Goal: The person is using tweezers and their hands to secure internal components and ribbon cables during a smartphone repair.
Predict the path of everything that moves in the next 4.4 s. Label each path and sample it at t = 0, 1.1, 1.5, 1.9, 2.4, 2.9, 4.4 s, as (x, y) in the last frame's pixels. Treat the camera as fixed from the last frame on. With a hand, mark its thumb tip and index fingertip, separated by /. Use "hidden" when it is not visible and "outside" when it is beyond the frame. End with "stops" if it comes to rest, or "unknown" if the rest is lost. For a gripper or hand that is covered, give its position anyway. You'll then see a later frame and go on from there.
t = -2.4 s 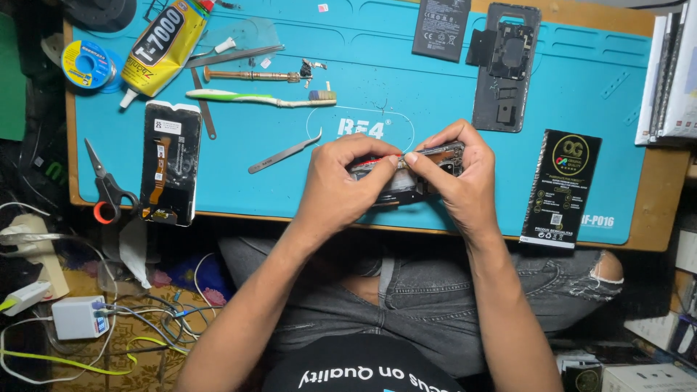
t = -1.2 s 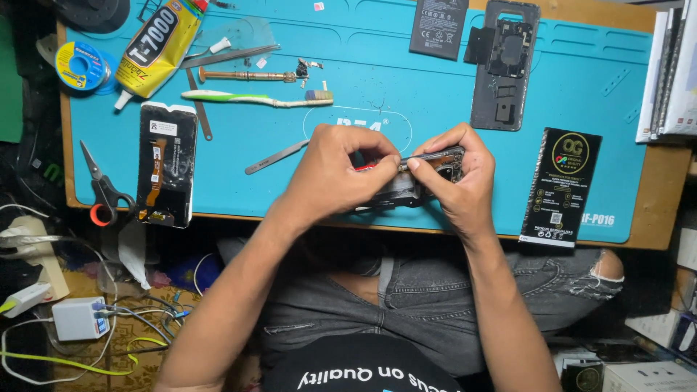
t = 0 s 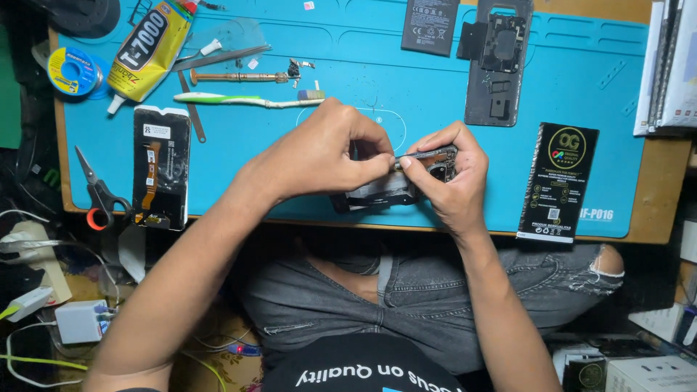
opened smartphone with exposed internals: (394, 177) (394, 177) (394, 175) (391, 174) (394, 176) (395, 177) (418, 193)
left hand: (383, 159)/(384, 170) (384, 159)/(385, 168) (379, 157)/(382, 169) (380, 160)/(384, 167) (387, 158)/(390, 166) (385, 160)/(386, 170) (396, 165)/(398, 165)
right hand: (403, 155)/(427, 153) (403, 156)/(423, 152) (412, 161)/(417, 146) (405, 163)/(415, 147) (405, 160)/(418, 152) (416, 156)/(419, 154) (414, 157)/(439, 127)

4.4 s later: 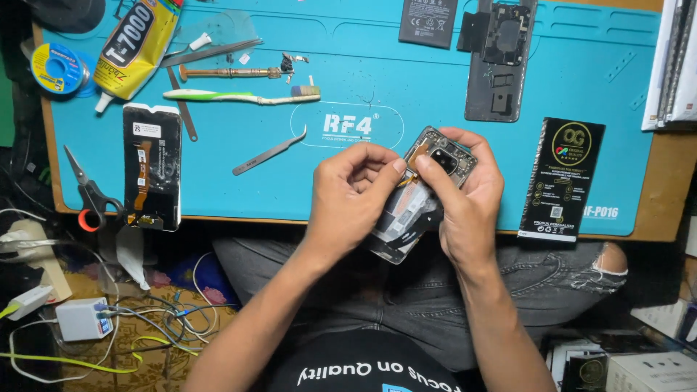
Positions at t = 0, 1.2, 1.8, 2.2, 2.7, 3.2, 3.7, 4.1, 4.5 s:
opened smartphone with exposed internals: (420, 195) (407, 194) (405, 196) (406, 197) (405, 202) (409, 202) (407, 202) (405, 205) (403, 208)
left hand: (398, 166)/(400, 166) (381, 174)/(386, 167) (377, 179)/(382, 176) (378, 183)/(382, 177) (378, 173)/(382, 173) (380, 182)/(382, 173) (378, 186)/(380, 177) (372, 185)/(378, 182) (368, 181)/(376, 181)
right hand: (416, 158)/(442, 128) (387, 171)/(424, 129) (386, 173)/(422, 131) (383, 176)/(421, 135) (380, 183)/(418, 139) (387, 181)/(424, 137) (384, 182)/(420, 139) (385, 179)/(421, 142) (382, 184)/(415, 144)

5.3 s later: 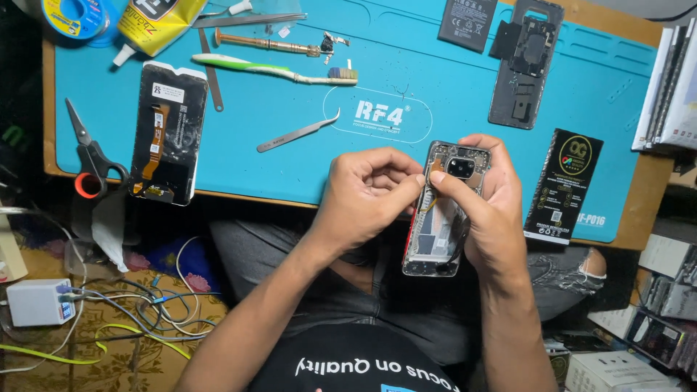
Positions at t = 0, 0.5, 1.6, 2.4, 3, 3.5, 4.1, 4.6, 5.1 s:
opened smartphone with exposed internals: (444, 208) (447, 209) (447, 213) (451, 211) (450, 159) (449, 155) (451, 156) stops
left hand: (417, 182)/(420, 179) (420, 183)/(419, 178) (418, 179)/(422, 184) (421, 192)/(427, 190) (411, 145)/(425, 135) (417, 149)/(424, 135) (417, 147)/(424, 135) (418, 153)/(427, 145) (420, 153)/(425, 148)
right hand: (433, 175)/(462, 142) (432, 178)/(464, 142) (434, 182)/(464, 145) (437, 177)/(466, 141) (439, 123)/(476, 77) (435, 122)/(467, 81) (438, 125)/(466, 85) (448, 115)/(479, 77) (447, 118)/(475, 83)

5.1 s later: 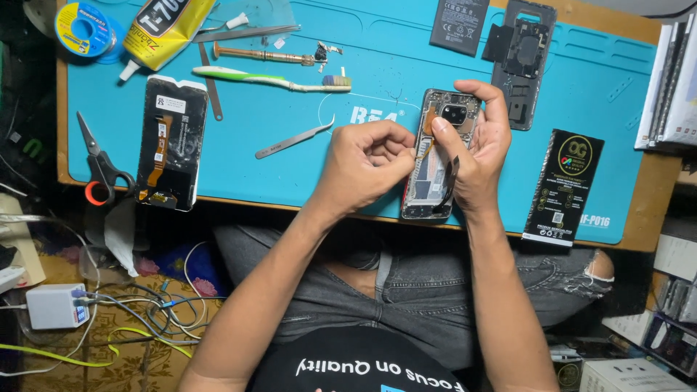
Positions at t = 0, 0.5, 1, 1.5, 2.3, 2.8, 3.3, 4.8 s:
opened smartphone with exposed internals: (440, 154) (440, 153) (440, 153) (440, 153) (439, 158) (439, 159) (438, 162) (456, 190)
left hand: (408, 156)/(412, 151) (406, 157)/(412, 149) (406, 156)/(414, 148) (406, 156)/(414, 148) (407, 153)/(413, 147) (408, 151)/(413, 148) (406, 147)/(408, 145) (422, 179)/(430, 150)
right hand: (430, 121)/(456, 87) (432, 118)/(458, 86) (434, 117)/(459, 86) (433, 117)/(458, 87) (430, 123)/(453, 91) (428, 129)/(451, 97) (424, 130)/(444, 95) (454, 154)/(467, 121)

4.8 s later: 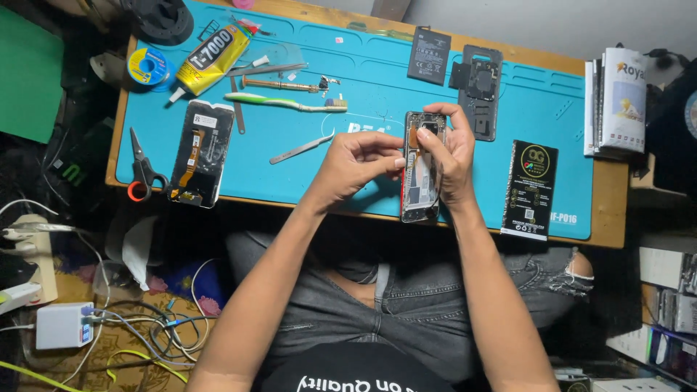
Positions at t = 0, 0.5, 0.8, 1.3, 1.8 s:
opened smartphone with exposed internals: (424, 167) (422, 172) (420, 172) (409, 168) (405, 159)
left hand: (398, 163)/(402, 142) (398, 168)/(402, 148) (399, 165)/(402, 151) (393, 147)/(399, 147) (389, 138)/(394, 141)
right hand: (417, 131)/(425, 112) (416, 136)/(424, 115) (418, 132)/(425, 112) (408, 133)/(410, 113) (405, 124)/(409, 105)

